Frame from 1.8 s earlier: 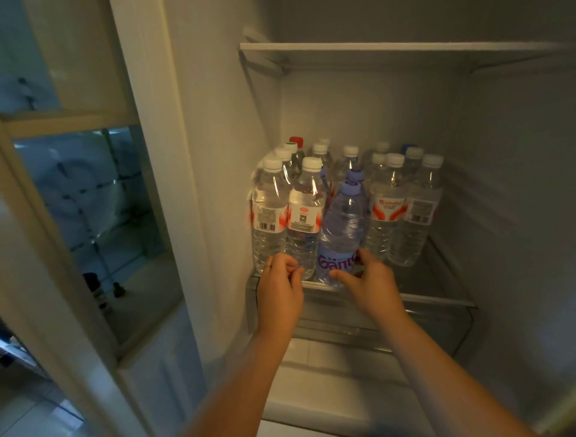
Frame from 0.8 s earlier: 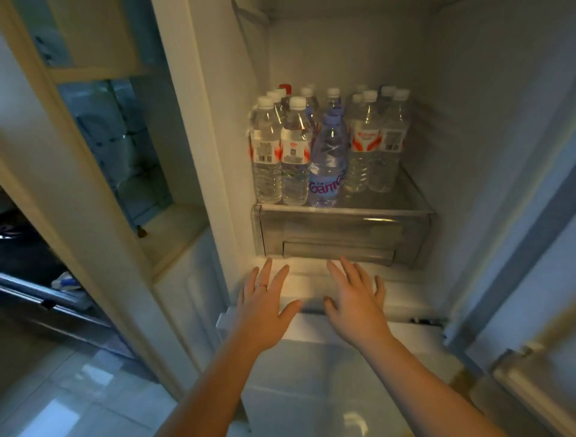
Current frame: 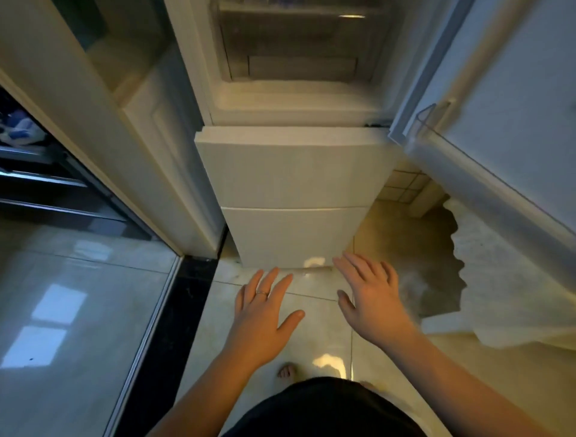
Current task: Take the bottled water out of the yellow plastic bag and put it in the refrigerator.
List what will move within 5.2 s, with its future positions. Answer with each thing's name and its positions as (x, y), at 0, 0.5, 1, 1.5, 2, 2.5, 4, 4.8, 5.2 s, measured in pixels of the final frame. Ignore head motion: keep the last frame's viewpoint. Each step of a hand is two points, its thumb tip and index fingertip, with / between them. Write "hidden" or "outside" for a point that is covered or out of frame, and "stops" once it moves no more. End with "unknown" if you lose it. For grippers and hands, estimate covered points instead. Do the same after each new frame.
clear water bottle with red-and-white label: hidden hidden outside outside outside outside outside (570, 212) outside
left hand: (301, 307)/(289, 269) (443, 403)/(419, 353) outside outside outside outside (543, 224)/(534, 202) outside/(557, 216) outside
right hand: (339, 294)/(335, 262) (480, 414)/(470, 371) outside outside outside outside outside outside outside

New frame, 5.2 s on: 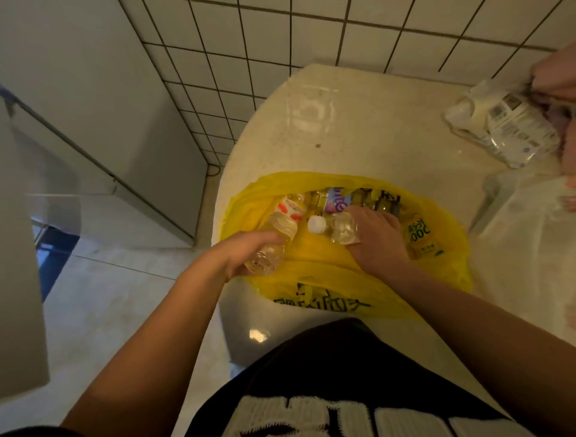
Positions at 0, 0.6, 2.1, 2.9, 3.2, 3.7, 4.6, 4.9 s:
clear water bottle with red-and-white label: (277, 234) (298, 301) outside outside outside outside outside outside
clear water bottle with red-and-white label: (353, 229) (411, 258) outside outside outside outside outside outside
left hand: (286, 236)/(276, 242) (318, 367)/(312, 318) outside outside outside outside outside outside
right hand: (347, 236)/(345, 213) (410, 260)/(421, 237) outside outside outside outside outside outside

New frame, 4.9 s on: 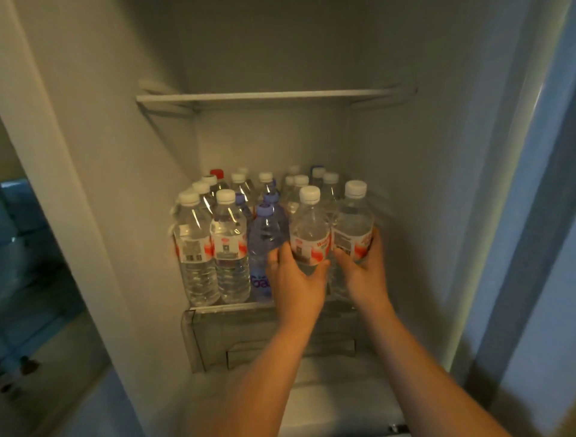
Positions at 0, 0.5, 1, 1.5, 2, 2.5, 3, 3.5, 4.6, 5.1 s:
clear water bottle with red-and-white label: (311, 241) (313, 240) (311, 244) (299, 238) (299, 240) (299, 240) (299, 240) hidden hidden hidden
clear water bottle with red-and-white label: (351, 238) (341, 235) (340, 237) (331, 237) (331, 237) (331, 237) (331, 237) hidden hidden hidden
left hand: (330, 263)/(301, 248) (328, 256)/(295, 243) (330, 263)/(291, 249) (297, 279)/(301, 270) (299, 305)/(297, 290) (285, 415)/(258, 372) outside unknown
right hand: (334, 252)/(354, 226) (329, 249)/(346, 224) (328, 268)/(338, 245) (327, 274)/(331, 259) (331, 293)/(335, 271) (316, 394)/(322, 334) outside unknown

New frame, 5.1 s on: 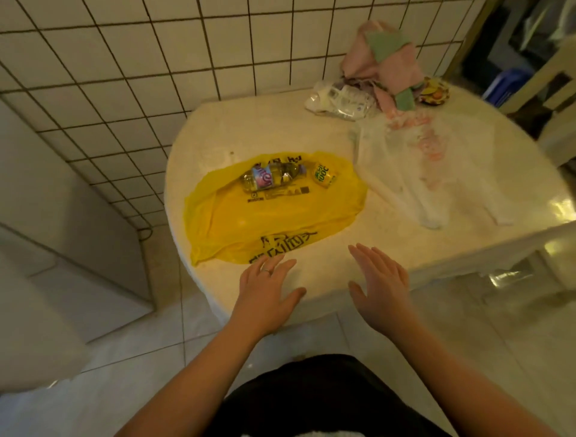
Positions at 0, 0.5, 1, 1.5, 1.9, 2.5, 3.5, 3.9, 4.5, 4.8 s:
purple-capped water bottle: (273, 176) (273, 176) (273, 176) (273, 176) (273, 176) (275, 174) (288, 175) (301, 205) (228, 429) outside
yellow-capped drink bottle with yellow label: (323, 174) (323, 174) (323, 174) (323, 174) (336, 179) (331, 183) (344, 166) (342, 170) (271, 329) outside
yellow plastic bag: (273, 207) (273, 207) (274, 205) (295, 199) (299, 195) (303, 200) stops
left hand: (303, 286)/(293, 257) (320, 244)/(305, 222) (330, 228)/(314, 208) (361, 213)/(358, 208) (340, 195)/(332, 191) (280, 187)/(268, 159) (308, 181)/(294, 177) (323, 192)/(306, 196) (256, 429)/(225, 409) outside
right hand: (351, 282)/(352, 247) (352, 221)/(343, 191) (350, 206)/(328, 191) (384, 196)/(374, 194) (351, 184)/(353, 179) (339, 200)/(340, 175) (351, 171)/(345, 173) (358, 193)/(336, 176) (271, 379)/(251, 344) outside

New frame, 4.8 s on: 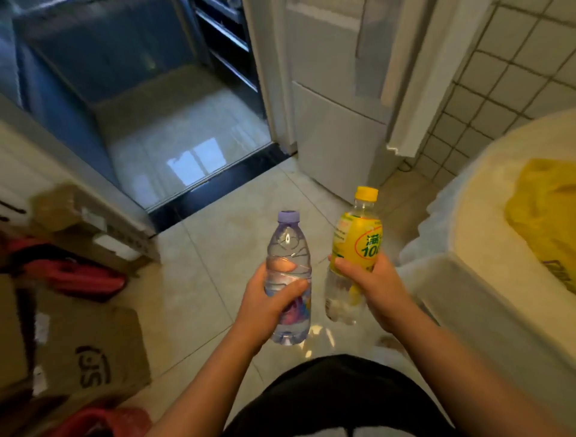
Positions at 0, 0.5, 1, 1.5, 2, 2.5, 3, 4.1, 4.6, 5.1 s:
purple-capped water bottle: (289, 278) (177, 233) (176, 129) (230, 39) outside outside outside outside outside outside
yellow-capped drink bottle with yellow label: (353, 257) (218, 200) (201, 97) (247, 14) outside outside outside outside outside outside
left hand: (313, 284)/(295, 265) (190, 223)/(181, 227) (183, 119)/(177, 125) (235, 32)/(235, 35) outside outside outside outside outside outside
right hand: (334, 265)/(337, 251) (216, 211)/(221, 205) (201, 111)/(206, 110) (251, 36)/(258, 35) outside outside outside outside outside outside

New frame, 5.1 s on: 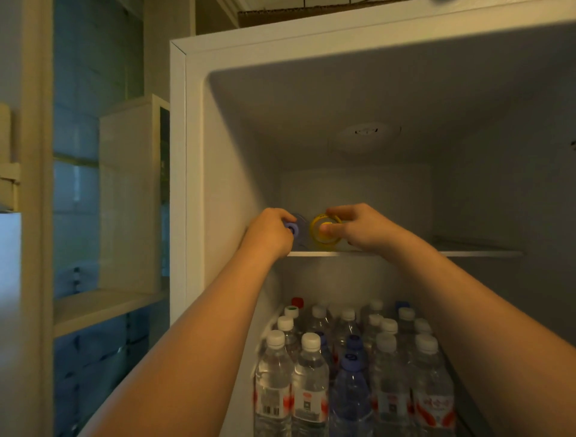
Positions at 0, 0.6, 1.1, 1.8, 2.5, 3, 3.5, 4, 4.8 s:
yellow-capped drink bottle with yellow label: (326, 230) (319, 231) (325, 241) (325, 241) hidden hidden hidden hidden hidden
left hand: (287, 231)/(293, 221) (283, 229)/(281, 224) (295, 263)/(289, 236) outside outside outside outside outside unknown
right hand: (318, 227)/(322, 219) (316, 231)/(333, 233) (341, 269)/(353, 236) outside outside outside outside outside unknown

